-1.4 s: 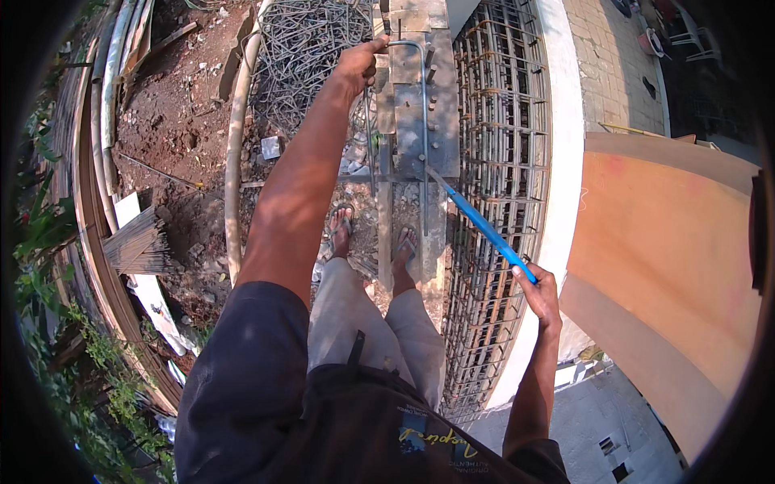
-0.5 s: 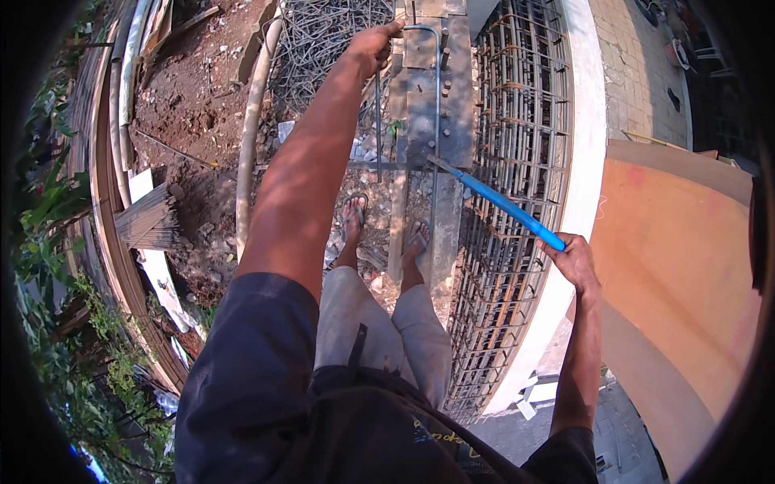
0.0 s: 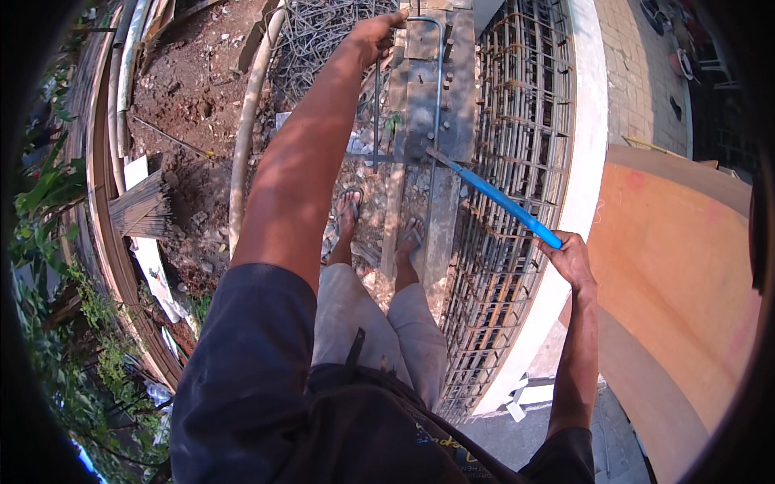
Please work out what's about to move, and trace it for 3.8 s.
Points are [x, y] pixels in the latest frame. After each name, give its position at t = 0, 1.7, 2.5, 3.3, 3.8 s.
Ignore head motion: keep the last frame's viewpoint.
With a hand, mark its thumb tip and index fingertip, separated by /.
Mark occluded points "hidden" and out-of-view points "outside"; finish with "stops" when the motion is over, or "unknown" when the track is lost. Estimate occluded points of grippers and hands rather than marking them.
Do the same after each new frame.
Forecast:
blue-handled rebar bending tool: [499, 197] [452, 223] [411, 222] [331, 183] [364, 195]
bent rebar stirrup: [440, 63] [441, 71] [409, 94] [393, 59] [422, 66]
left hand: [409, 11]/[406, 28] [410, 24]/[403, 14] outside/[385, 20] outside/[382, 12] [409, 3]/[392, 17]
right hand: [538, 242]/[545, 249] [465, 286]/[469, 296] [422, 294]/[431, 302] [313, 243]/[313, 251] [327, 261]/[328, 276]

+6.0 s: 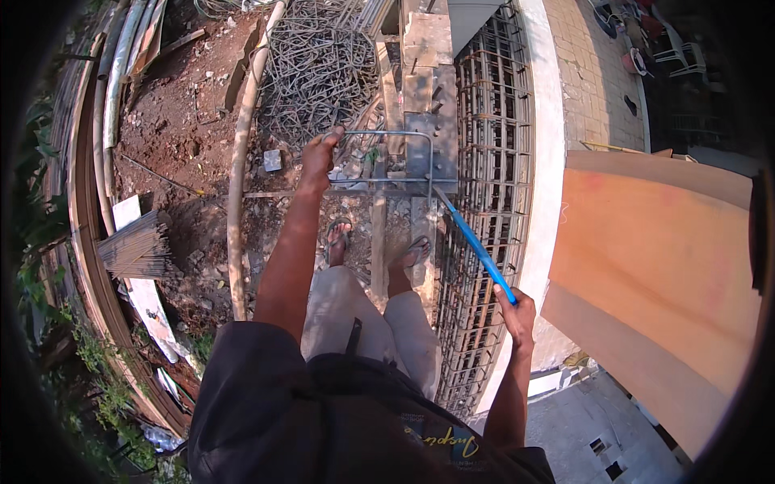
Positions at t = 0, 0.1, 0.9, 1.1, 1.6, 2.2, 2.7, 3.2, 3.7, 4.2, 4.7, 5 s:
blue-handled rebar bending tool: [476, 244] [479, 244] [482, 224] [483, 224] [481, 225] [475, 225] [435, 240] [430, 240] [396, 233] [391, 238] [375, 232] [340, 240]
bent rebar stirrup: [387, 133] [388, 134] [385, 127] [395, 127] [406, 128] [397, 119] [413, 116] [406, 119] [392, 112] [382, 108] stops
left hand: [342, 129]/[333, 141] [340, 130]/[333, 142] [346, 125]/[337, 134] [385, 130]/[363, 130] [396, 131]/[363, 132] [382, 123]/[355, 125] [389, 120]/[360, 122] [388, 124]/[360, 125] [380, 121]/[355, 124] [372, 117]/[348, 126] stops
right hand: [493, 291]/[499, 305] [501, 284]/[509, 296] [513, 254]/[526, 267] [511, 253]/[526, 266] [512, 255]/[523, 265] [506, 260]/[524, 274] [445, 284]/[450, 301] [441, 293]/[447, 303] [412, 290]/[423, 295] [419, 297]/[425, 299] [400, 299]/[401, 302] [362, 293]/[367, 301]

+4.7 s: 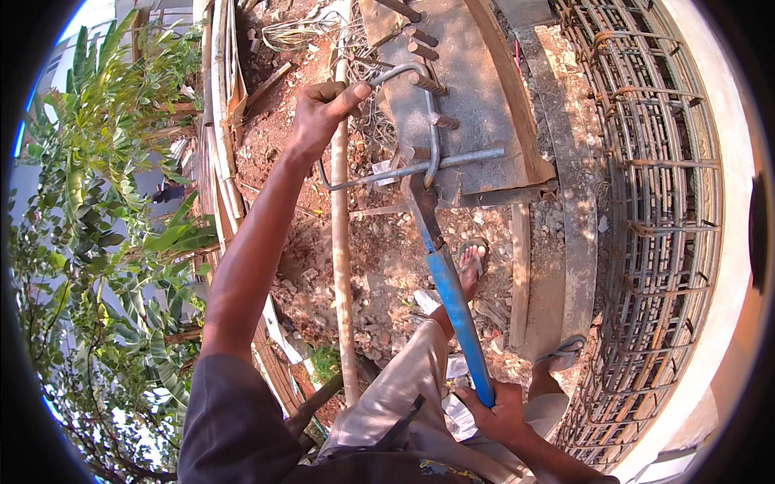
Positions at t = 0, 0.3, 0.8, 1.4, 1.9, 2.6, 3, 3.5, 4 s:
blue-handled rebar bending tool: [446, 276] [396, 283] [396, 226] [531, 394] [484, 373] [542, 348] [631, 285] [622, 273] [624, 270]
bent rebar stirrup: [390, 74] [380, 72] [402, 71] [281, 109] [458, 61] [477, 65] [462, 67] stops
left hand: [366, 88]/[354, 114] [360, 89]/[354, 110] [371, 88]/[362, 113] [270, 199]/[257, 133] [385, 92]/[392, 53] [392, 0]/[399, 18] [380, 2]/[366, 32] [385, 4]/[381, 25] [380, 2]/[370, 28]
right hand: [456, 393]/[465, 395] [407, 366]/[417, 378] [368, 307]/[371, 311] [461, 426]/[457, 431] [419, 422]/[414, 436] [523, 452]/[531, 468] [687, 378]/[701, 383] [673, 365]/[696, 375] [683, 361]/[704, 382]

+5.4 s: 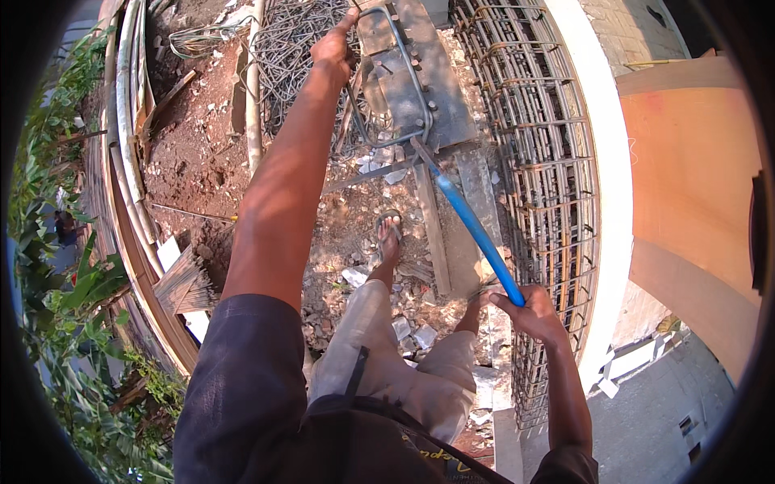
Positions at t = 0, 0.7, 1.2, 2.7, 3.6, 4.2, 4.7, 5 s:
blue-handled rebar bending tool: [470, 219] [409, 237] [339, 211] [507, 234] [549, 291] [529, 304] [520, 297] [518, 292]
bent rebar stirrup: [411, 71] [381, 94] [350, 79] hidden hidden hidden hidden hidden
long thin rebar rod: hidden hidden hidden hidden outside outside outside [251, 54]
left hand: [355, 13]/[346, 30] [327, 16]/[326, 37] [322, 15]/[325, 30] [364, 331]/[367, 336] [276, 4]/[276, 7] [315, 1]/[310, 2] [302, 39]/[309, 35] [294, 90]/[315, 100]
right hand: [493, 303]/[504, 313] [435, 294]/[438, 299] [341, 268]/[343, 273] [507, 286]/[525, 290] [518, 319]/[521, 332] [506, 340]/[515, 352] [506, 357]/[524, 366] [513, 337]/[528, 347]

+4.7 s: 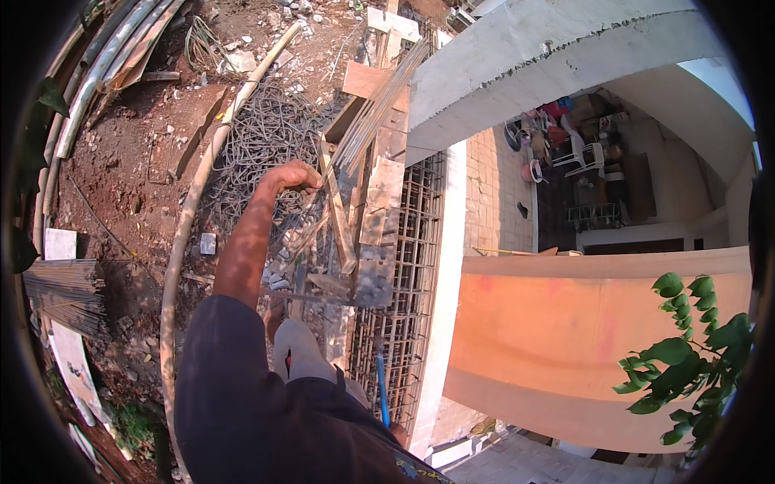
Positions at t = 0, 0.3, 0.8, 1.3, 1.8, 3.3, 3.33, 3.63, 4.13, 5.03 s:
blue-handled rebar bending tool: [381, 385] [379, 382] [392, 366] [401, 391] [397, 363] [389, 362] [389, 366] stops
long thin rebar rod: [339, 146] [309, 197] [381, 290] [363, 301] [361, 308] [423, 391] stops
left hand: [317, 188]/[320, 185] [306, 231]/[309, 241] [373, 318]/[378, 327] [360, 338]/[362, 338] [359, 341]/[356, 342] outside outside outside outside outside
right hand: [378, 419]/[387, 425] [379, 408]/[387, 415] [393, 397]/[397, 405] [398, 414]/[402, 417] [399, 390]/[401, 393] [390, 389]/[394, 391] [390, 391]/[394, 393] stops

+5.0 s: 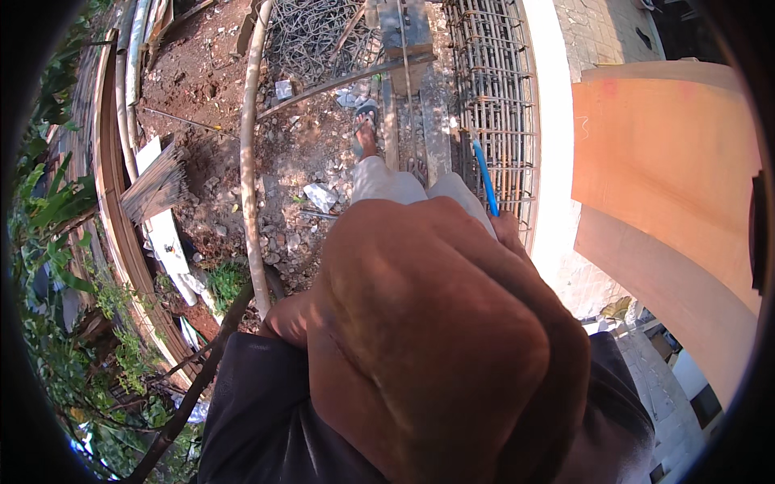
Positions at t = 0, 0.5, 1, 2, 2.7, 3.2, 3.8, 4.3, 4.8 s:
blue-handled rebar bending tool: [484, 173] [490, 130] [489, 145] [470, 71] [466, 70] [466, 72] [466, 76] [428, 103] [426, 107]
long thin rebar rod: [406, 67] [414, 56] [409, 57] [407, 48] [405, 49] [404, 44] [404, 46] [405, 36] [404, 38]
left hand: outside [422, 138]/[413, 138] [421, 129]/[428, 147] [416, 128]/[425, 156] [416, 129]/[422, 152] [415, 130]/[421, 154] [408, 131]/[415, 160] [343, 110]/[331, 141] [339, 120]/[332, 133]
right hand: [486, 213]/[494, 221] [488, 178]/[491, 186] [494, 193]/[502, 209] [506, 94]/[519, 112] [501, 88]/[518, 107] [498, 92]/[516, 112] [496, 97]/[516, 117] [436, 140]/[439, 161] [433, 142]/[437, 166]

